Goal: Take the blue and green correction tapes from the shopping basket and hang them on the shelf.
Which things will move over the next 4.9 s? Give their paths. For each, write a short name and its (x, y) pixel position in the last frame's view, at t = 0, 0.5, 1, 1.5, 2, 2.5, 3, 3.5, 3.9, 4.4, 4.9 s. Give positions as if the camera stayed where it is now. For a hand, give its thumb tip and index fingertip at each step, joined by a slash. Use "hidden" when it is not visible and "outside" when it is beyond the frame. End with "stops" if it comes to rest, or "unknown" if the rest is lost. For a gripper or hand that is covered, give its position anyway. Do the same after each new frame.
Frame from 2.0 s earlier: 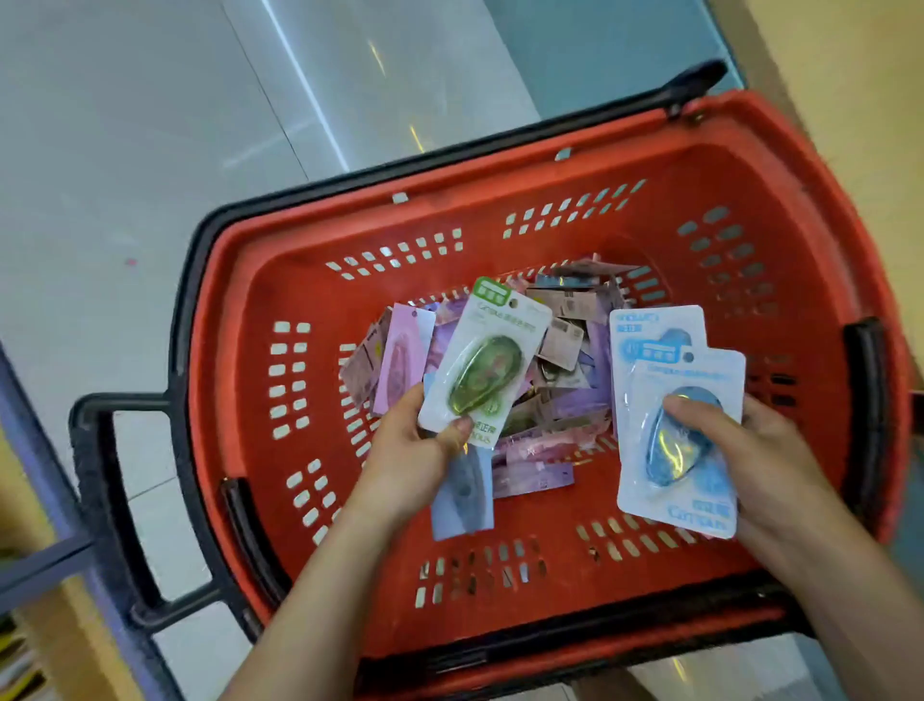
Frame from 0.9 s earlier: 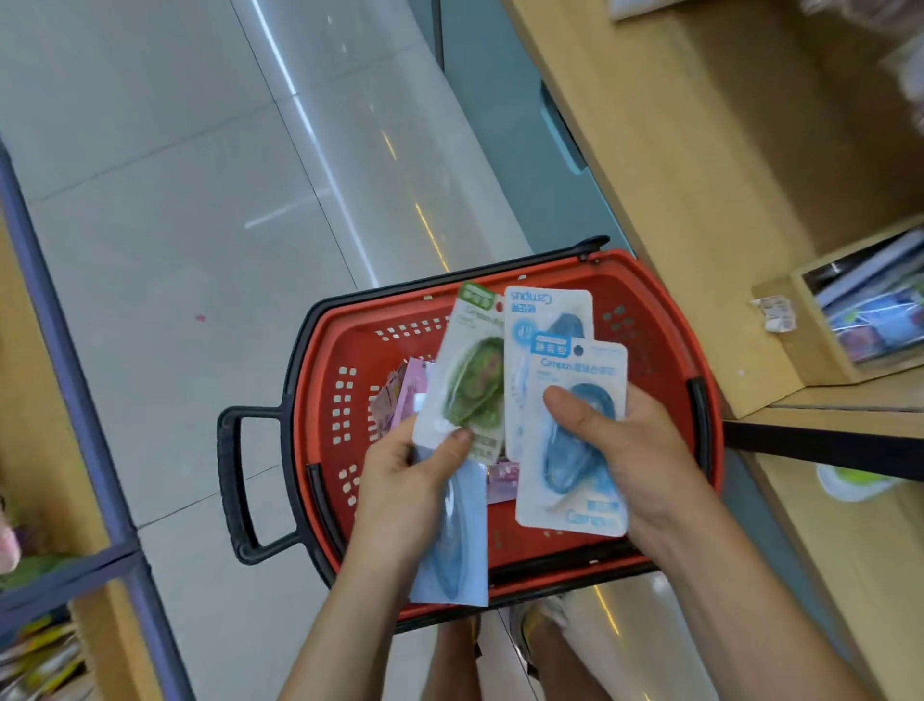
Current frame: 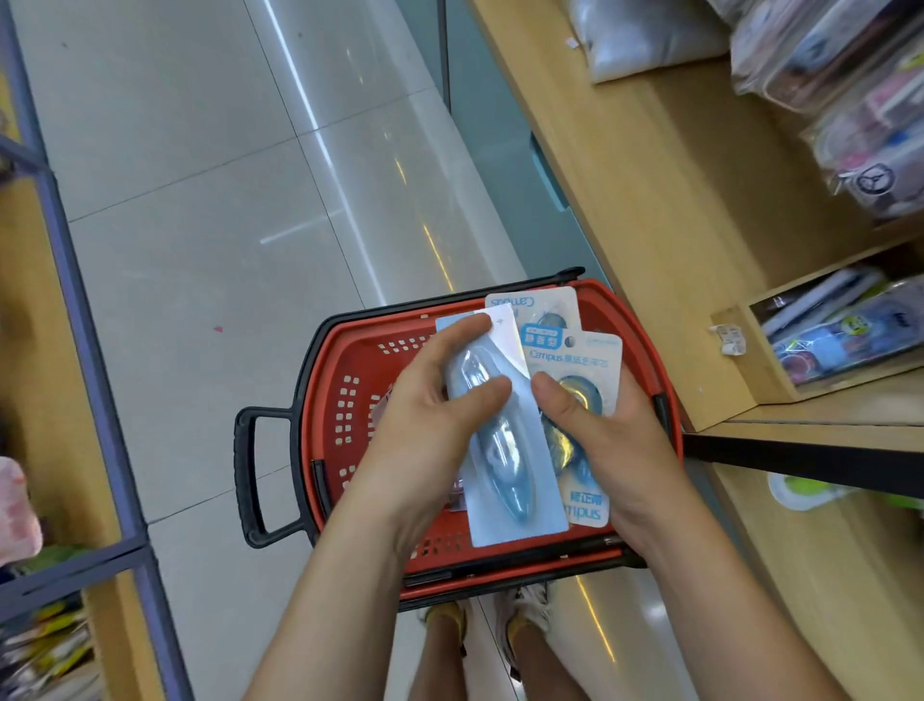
blue Campus correction tape pack: (577, 426) (705, 411) hidden hidden hidden hidden hidden hidden hidden hidden hidden
blue Campus correction tape pack: (537, 330) (650, 262) hidden hidden hidden hidden hidden hidden hidden hidden hidden
green Campus correction tape pack: (505, 367) (568, 348) hidden hidden hidden hidden hidden hidden hidden hidden hidden
slim light-blue correction tape pack: (500, 426) (445, 372) hidden hidden hidden hidden hidden hidden hidden hidden hidden
left hand: (510, 383)/(502, 321) (438, 302)/(474, 262) unknown
right hand: (534, 385)/(531, 345) (707, 330)/(652, 284) unknown

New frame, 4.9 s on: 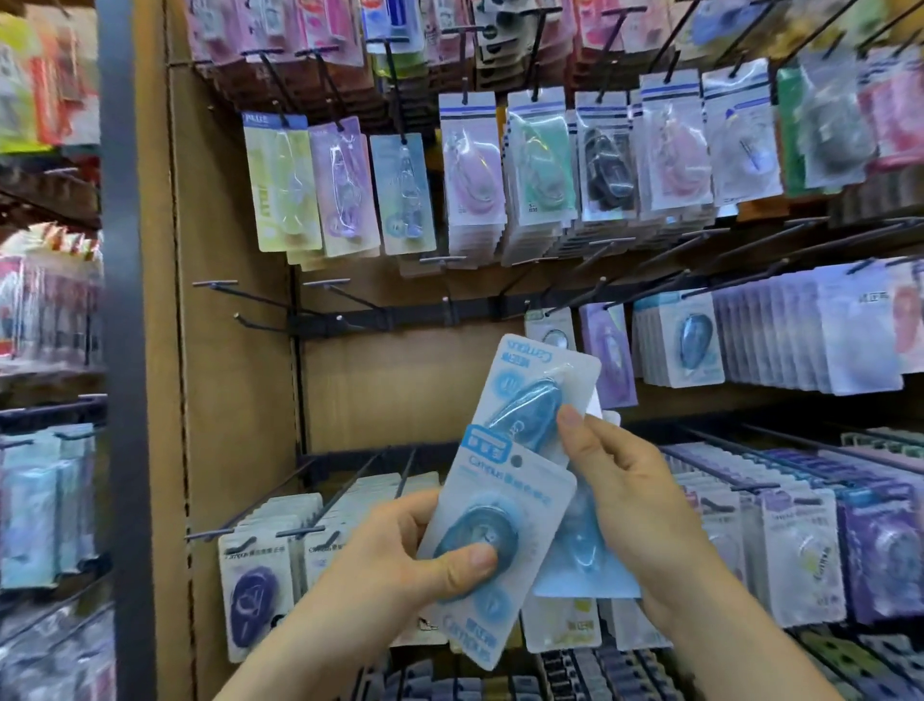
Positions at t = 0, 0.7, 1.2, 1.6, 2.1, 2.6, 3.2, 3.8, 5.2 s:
blue Campus correction tape pack: (491, 542) (574, 438) (771, 344) (802, 318) (752, 333) (697, 335) hidden hidden hidden
blue Campus correction tape pack: (531, 412) (734, 423) (913, 364) outside outside (907, 373) (830, 337) (788, 321) (767, 350)
green Campus correction tape pack: hidden hidden hidden hidden hidden hidden outside (908, 352) (845, 411)
slim light-blue correction tape pack: (585, 528) (830, 489) outside outside outside outside outside outside (884, 374)
left hand: (501, 555)/(510, 514) (573, 419)/(576, 388) (757, 337)/(773, 268) (802, 312)/(795, 258) (769, 318)/(716, 278) (706, 345)/(677, 303) (870, 354)/(820, 309) (807, 330)/(761, 248) (785, 323)/(743, 281)
right hand: (565, 416)/(521, 438) (777, 387)/(742, 407) outside outside outside outside outside (899, 355)/outside (876, 379)/(844, 336)

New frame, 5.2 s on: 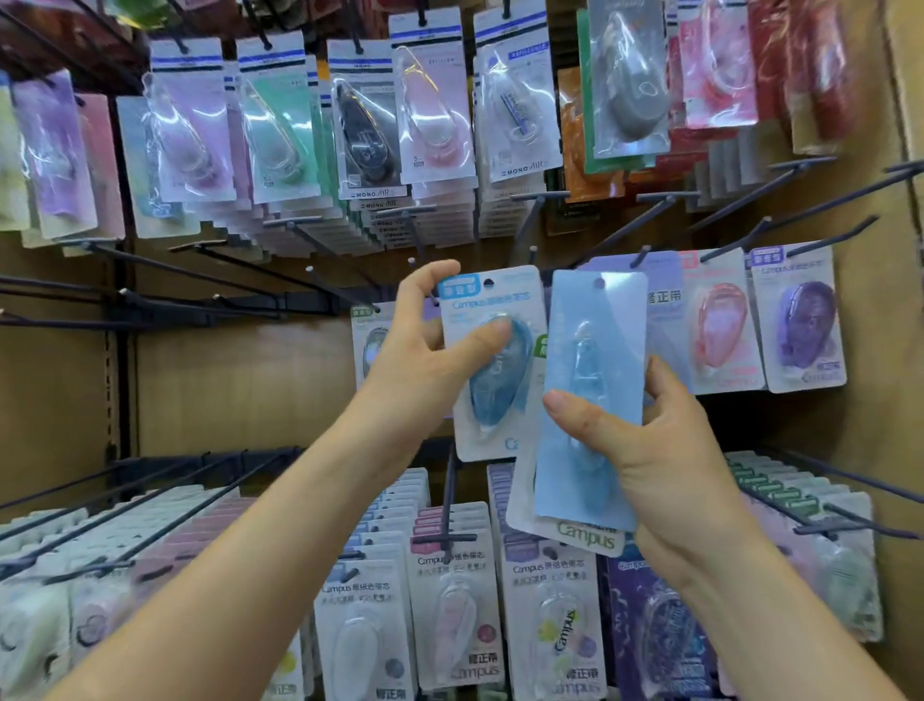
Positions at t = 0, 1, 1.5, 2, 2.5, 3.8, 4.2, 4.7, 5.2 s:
blue Campus correction tape pack: (494, 361) (524, 338) (526, 338) (515, 336) stops
green Campus correction tape pack: (537, 448) (580, 420) (616, 417) (600, 422) (579, 437) (342, 347) (351, 356) (348, 353) (380, 352)
slim light-blue correction tape pack: (589, 400) (641, 370) (687, 369) (693, 371) (702, 430) (364, 382) (362, 396) (394, 382) (443, 391)
left hand: (501, 328)/(467, 273) (524, 318)/(497, 273) (522, 341)/(497, 298) (599, 414)/(597, 326) (574, 427)/(575, 373) (309, 263)/(312, 265) (305, 286)/(320, 280) (332, 370)/(323, 308) (372, 363)/(368, 328)
right hand: (555, 408)/(570, 346) (609, 377)/(626, 322) (665, 372)/(715, 285) (688, 360)/(673, 322) (723, 424)/(666, 390) (348, 363)/(351, 355) (353, 368)/(353, 366) (372, 360)/(390, 361) (425, 369)/(426, 365)

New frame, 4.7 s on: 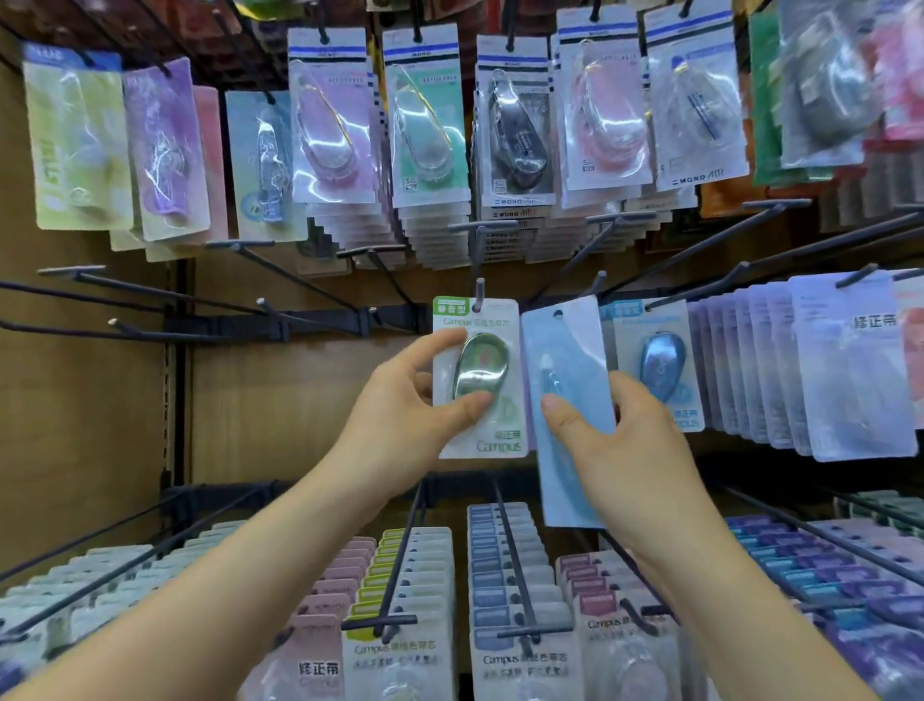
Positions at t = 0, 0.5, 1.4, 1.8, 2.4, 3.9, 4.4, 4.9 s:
slim light-blue correction tape pack: (569, 412) (623, 424) (656, 421) (792, 399) (609, 447) (372, 431) (379, 411) (403, 387)
left hand: (488, 396)/(470, 325) (476, 386)/(468, 347) (659, 385)/(678, 380) (659, 333)/(690, 322) (490, 369)/(502, 356) (364, 300)/(378, 301) (380, 376)/(371, 327) (407, 394)/(394, 348)
right hand: (546, 386)/(557, 388) (601, 398)/(595, 392) (628, 465)/(630, 420) (825, 469)/(868, 429) (637, 507)/(717, 495) (342, 481)/(325, 503) (364, 420)/(337, 462) (428, 467)/(426, 449)

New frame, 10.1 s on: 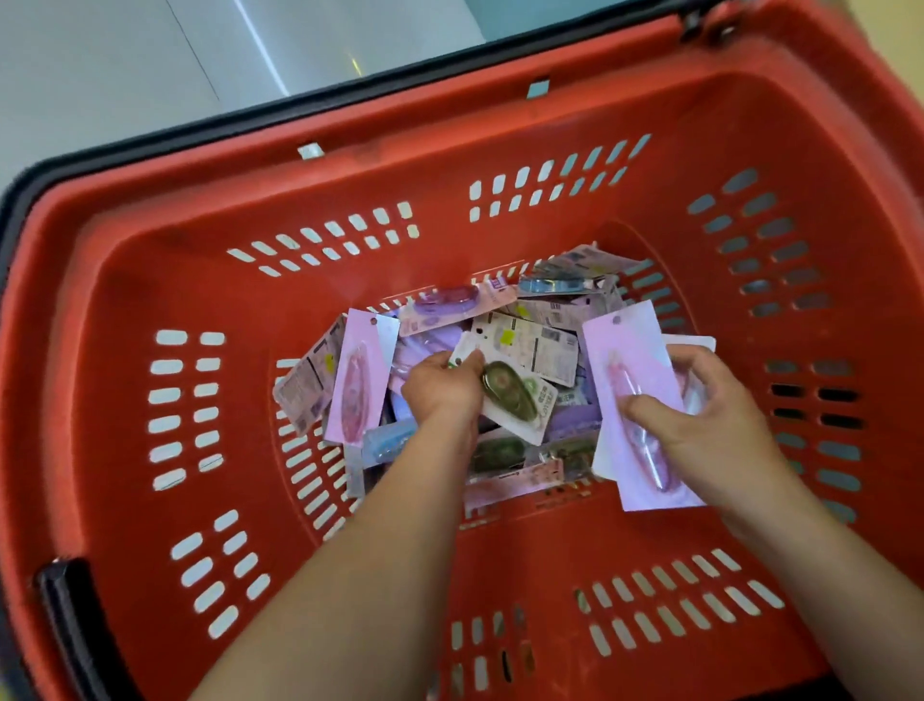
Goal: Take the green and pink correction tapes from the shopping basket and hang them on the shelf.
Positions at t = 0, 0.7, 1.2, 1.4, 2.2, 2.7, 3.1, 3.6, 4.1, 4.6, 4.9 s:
green Campus correction tape pack: (505, 387) (441, 638) hidden hidden hidden hidden hidden hidden hidden hidden hidden
pink Campus correction tape pack: (690, 383) (538, 480) hidden hidden hidden hidden hidden hidden hidden hidden hidden
slim pink correction tape pack: (641, 408) (592, 420) hidden hidden hidden hidden hidden hidden hidden hidden hidden
slim purple correction tape pack: (429, 354) (439, 405) hidden hidden hidden hidden hidden hidden hidden hidden hidden
left hand: (477, 347)/(469, 354) (429, 544)/(445, 498) unknown
right hand: (629, 393)/(642, 357) (573, 385)/(529, 385) unknown

